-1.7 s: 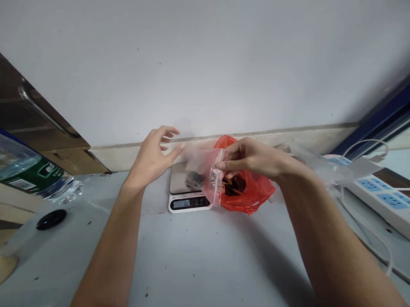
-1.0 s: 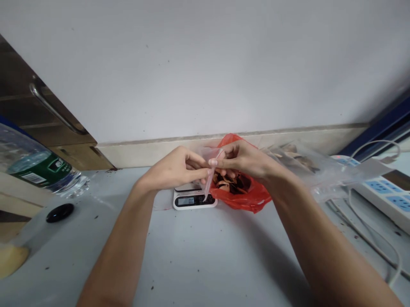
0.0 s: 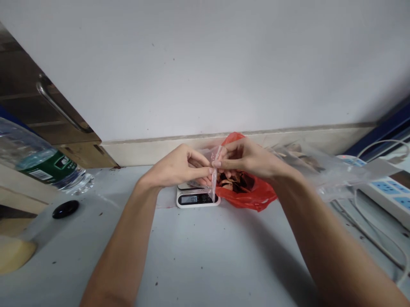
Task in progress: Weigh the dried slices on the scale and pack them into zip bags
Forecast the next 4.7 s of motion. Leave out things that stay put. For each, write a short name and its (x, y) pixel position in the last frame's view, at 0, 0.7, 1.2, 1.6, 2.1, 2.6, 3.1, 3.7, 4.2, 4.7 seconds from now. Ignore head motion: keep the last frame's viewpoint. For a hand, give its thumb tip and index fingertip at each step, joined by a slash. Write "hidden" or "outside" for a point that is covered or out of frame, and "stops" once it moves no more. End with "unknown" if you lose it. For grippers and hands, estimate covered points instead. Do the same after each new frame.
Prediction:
clear zip bag with red seal: (208, 168) (209, 168) (223, 174) (231, 173) (226, 175) (208, 161) (210, 161) (228, 149) (234, 148) (233, 132)
left hand: (213, 175)/(219, 181) (200, 168)/(205, 174) (216, 169)/(206, 171) (217, 179)/(212, 174) (218, 172)/(213, 163) (224, 183)/(221, 139) (217, 187)/(206, 132) (219, 142)/(205, 135) (239, 147)/(224, 128) (224, 127)/(204, 123)
right hand: (207, 172)/(220, 173) (228, 164)/(241, 161) (235, 167)/(227, 158) (256, 164)/(245, 163) (243, 174)/(237, 167) (218, 154)/(220, 144) (222, 173)/(207, 147) (262, 160)/(254, 151) (262, 148)/(247, 135) (243, 151)/(253, 152)

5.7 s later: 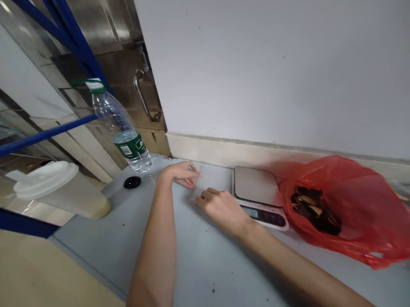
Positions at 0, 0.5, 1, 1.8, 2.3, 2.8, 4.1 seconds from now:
clear zip bag with red seal: (201, 186) (207, 189) (229, 190) stops
clear zip bag with red seal: outside outside outside outside outside outside (325, 189)
left hand: (212, 177)/(196, 174) (206, 187)/(218, 178) (232, 188)/(230, 168) (355, 198)/(355, 211) (355, 189)/(357, 199) (354, 189)/(355, 197) (279, 159)/(266, 153)
right hand: (206, 201)/(199, 207) (214, 206)/(210, 211) (343, 188)/(315, 187) outside outside outside (334, 192)/(347, 200)

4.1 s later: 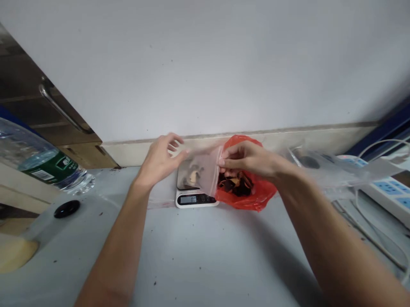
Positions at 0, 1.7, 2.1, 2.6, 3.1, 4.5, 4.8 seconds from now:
clear zip bag with red seal: (201, 171) (232, 143) (256, 155) (250, 142) (218, 152) (159, 192) (165, 198)
left hand: (193, 152)/(186, 148) (214, 136)/(202, 122) (245, 134)/(240, 132) (226, 129)/(221, 125) (201, 147)/(195, 151) (175, 184)/(175, 168) (203, 161)/(210, 153)

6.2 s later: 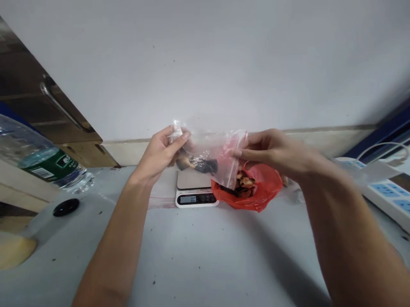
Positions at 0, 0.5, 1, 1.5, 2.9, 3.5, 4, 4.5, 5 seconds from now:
clear zip bag with red seal: (209, 156) (200, 164) (203, 169) (210, 166) (259, 150) (235, 134) (211, 148) (145, 184) (152, 190)
left hand: (196, 134)/(189, 137) (215, 171)/(209, 178) (205, 171)/(207, 181) (202, 161)/(202, 170) (241, 138)/(233, 131) (209, 119)/(205, 108) (191, 136)/(184, 138) (145, 170)/(140, 175) (170, 186)/(172, 171)
right hand: (223, 160)/(241, 167) (204, 170)/(224, 172) (207, 169)/(219, 174) (218, 159)/(216, 159) (267, 167)/(260, 160) (246, 150)/(249, 153) (231, 148)/(241, 145) (152, 191)/(149, 196) (161, 210)/(153, 211)

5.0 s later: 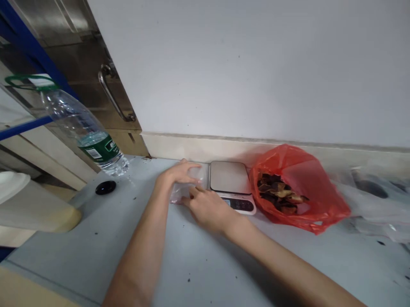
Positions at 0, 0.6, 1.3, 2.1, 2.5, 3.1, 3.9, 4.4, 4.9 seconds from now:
clear zip bag with red seal: (188, 184) (212, 186) stops
clear zip bag with red seal: (378, 189) (378, 189) (384, 128) (276, 153) (253, 153) (270, 170) (285, 168) (300, 148) (329, 159)
left hand: (201, 183)/(200, 168) (254, 164)/(263, 161) (303, 137)/(288, 118) (242, 119)/(233, 144) (232, 126)/(226, 134) (281, 182)/(275, 188) (255, 161)/(250, 171) (258, 136)/(249, 120) (296, 137)/(285, 135)
right hand: (194, 205)/(182, 204) (345, 171)/(350, 173) outside (305, 162)/(306, 176) (275, 162)/(279, 163) (274, 174)/(289, 181) (298, 159)/(310, 160) (292, 172)/(291, 120) (345, 186)/(344, 182)

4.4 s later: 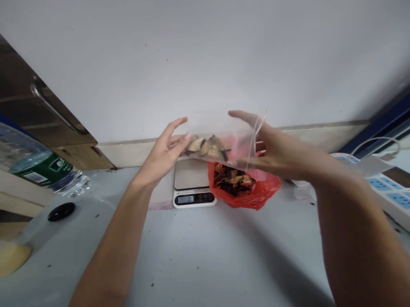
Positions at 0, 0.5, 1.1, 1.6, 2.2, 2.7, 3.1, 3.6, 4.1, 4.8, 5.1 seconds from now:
clear zip bag with red seal: (221, 142) (235, 149) (253, 131) (227, 129) (143, 155) (151, 189) (156, 192) (153, 187) stops
clear zip bag with red seal: (308, 164) (308, 164) (308, 164) (308, 164) (308, 164) (308, 164) (308, 164) (308, 164) (304, 146) (212, 157) (207, 167)
left hand: (194, 135)/(190, 121) (221, 132)/(216, 131) (229, 132)/(214, 116) (202, 122)/(192, 106) (136, 148)/(140, 157) (155, 181)/(156, 175) (171, 188)/(170, 168) (231, 163)/(237, 163) (243, 161)/(248, 164) (203, 144)/(191, 117) (196, 148)/(189, 131)
right hand: (226, 162)/(225, 116) (267, 167)/(271, 163) (259, 152)/(264, 158) (245, 142)/(254, 145) (161, 159)/(158, 162) (155, 206)/(151, 211) (168, 218)/(158, 218) (285, 156)/(291, 154) (305, 140)/(306, 142) (233, 148)/(242, 155) (220, 169)/(235, 173)

